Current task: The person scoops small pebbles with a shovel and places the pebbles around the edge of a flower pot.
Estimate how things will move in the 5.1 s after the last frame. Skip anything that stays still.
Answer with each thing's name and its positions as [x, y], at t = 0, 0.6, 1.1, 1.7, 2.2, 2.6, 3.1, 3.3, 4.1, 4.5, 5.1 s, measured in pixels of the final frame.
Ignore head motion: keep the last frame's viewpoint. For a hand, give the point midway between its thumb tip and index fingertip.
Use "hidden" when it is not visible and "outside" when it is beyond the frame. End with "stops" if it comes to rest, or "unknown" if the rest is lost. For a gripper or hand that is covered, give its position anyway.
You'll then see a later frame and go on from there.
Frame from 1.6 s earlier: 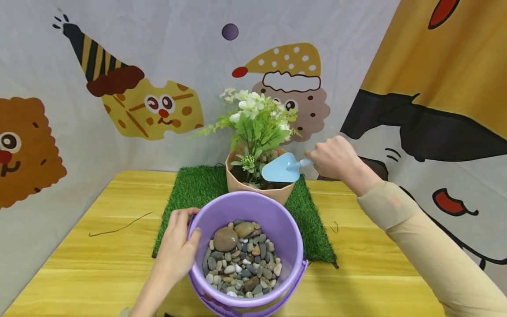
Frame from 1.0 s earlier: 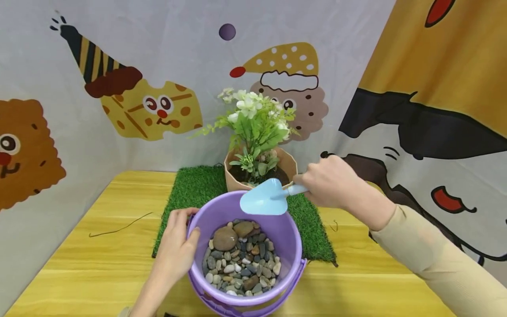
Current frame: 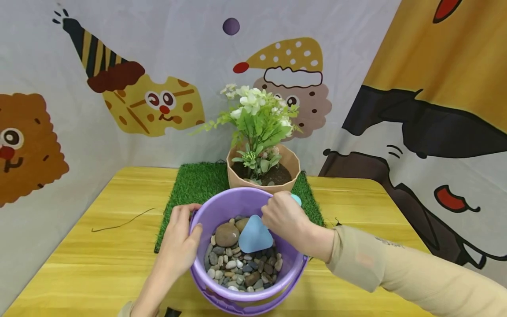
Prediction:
light blue toy shovel: [257, 234] [253, 244] [250, 246] [245, 253] [245, 252] [245, 253] [244, 258] [243, 258] [250, 241] [269, 223] [296, 181]
small scoop of brown, gray and tan pebbles: hidden hidden hidden hidden hidden hidden [227, 275] [223, 271] [229, 251] [256, 229] [287, 181]
right hand: [280, 216] [274, 230] [272, 232] [270, 235] [271, 235] [271, 235] [270, 235] [268, 235] [285, 223] [305, 213] [332, 183]

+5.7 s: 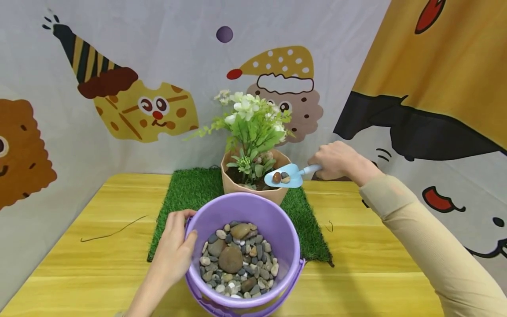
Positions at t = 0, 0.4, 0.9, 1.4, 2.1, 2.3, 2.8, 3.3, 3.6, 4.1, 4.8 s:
light blue toy shovel: [291, 175] [290, 175] [289, 172] [290, 173] [269, 208] [263, 230] [268, 242] [263, 261] [251, 267] [250, 261] [243, 253]
right hand: [322, 172] [323, 168] [322, 161] [325, 163] [304, 189] [291, 200] [277, 212] [274, 233] [268, 237] [266, 232] [266, 228]

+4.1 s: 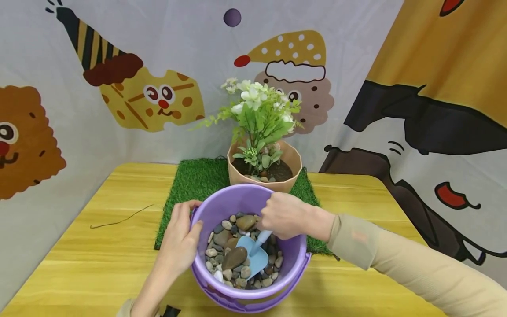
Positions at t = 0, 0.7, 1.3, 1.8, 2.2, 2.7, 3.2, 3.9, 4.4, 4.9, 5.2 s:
light blue toy shovel: [255, 254] [248, 246] [259, 230] [280, 202] [300, 176] [310, 165] [312, 163] [311, 162] [314, 160] [312, 158] [301, 161]
scoop of beige and gray pebbles: hidden [234, 263] [240, 242] [262, 208] [283, 177] [294, 165] [296, 165] [294, 167] hidden hidden hidden
right hand: [272, 226] [272, 222] [290, 214] [315, 194] [335, 177] [344, 168] [344, 162] [348, 155] [352, 151] [350, 150] [342, 155]

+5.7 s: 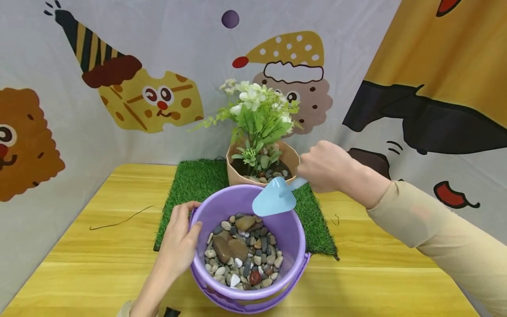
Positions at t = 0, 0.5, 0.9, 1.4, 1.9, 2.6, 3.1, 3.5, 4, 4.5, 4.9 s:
light blue toy shovel: [277, 196] [271, 214] [273, 220] [265, 241] [261, 253] [260, 253] [254, 250] [253, 238] [260, 220] [269, 198] [288, 176]
scoop of tan and dark gray pebbles: hidden hidden hidden hidden [255, 263] [253, 263] [246, 265] [243, 250] [249, 227] [258, 204] [276, 178]
right hand: [318, 174] [291, 187] [284, 195] [277, 212] [275, 226] [275, 223] [273, 222] [279, 213] [291, 201] [303, 189] [324, 173]

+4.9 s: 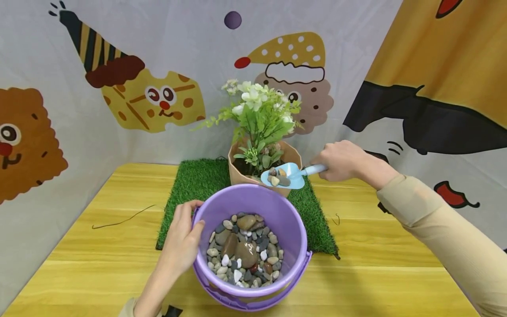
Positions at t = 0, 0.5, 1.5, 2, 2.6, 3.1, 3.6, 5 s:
light blue toy shovel: [289, 175] [308, 158] [314, 151] [314, 149] [308, 156] [282, 187] [274, 227] [248, 253]
scoop of tan and dark gray pebbles: [278, 178] [295, 157] [305, 152] hidden hidden hidden hidden hidden
right hand: [325, 172] [343, 158] [348, 147] [350, 142] [348, 152] [324, 173] [297, 197] [271, 229]

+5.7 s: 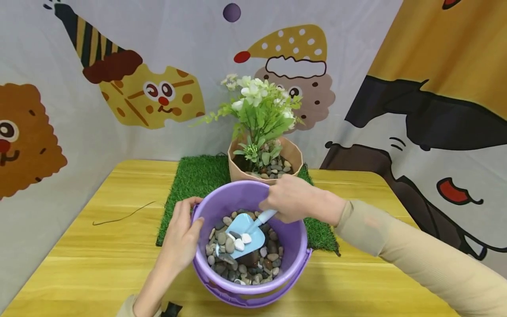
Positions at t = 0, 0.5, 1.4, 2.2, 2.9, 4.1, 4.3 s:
light blue toy shovel: [248, 232] [254, 220] [269, 197] [281, 167] [278, 161] [277, 164] [274, 165]
scoop of white and gray pebbles: [232, 243] [238, 229] [253, 201] [267, 168] [263, 161] [264, 166] [262, 167]
right hand: [275, 212] [286, 204] [303, 189] [318, 167] [314, 159] [311, 159] [301, 164]

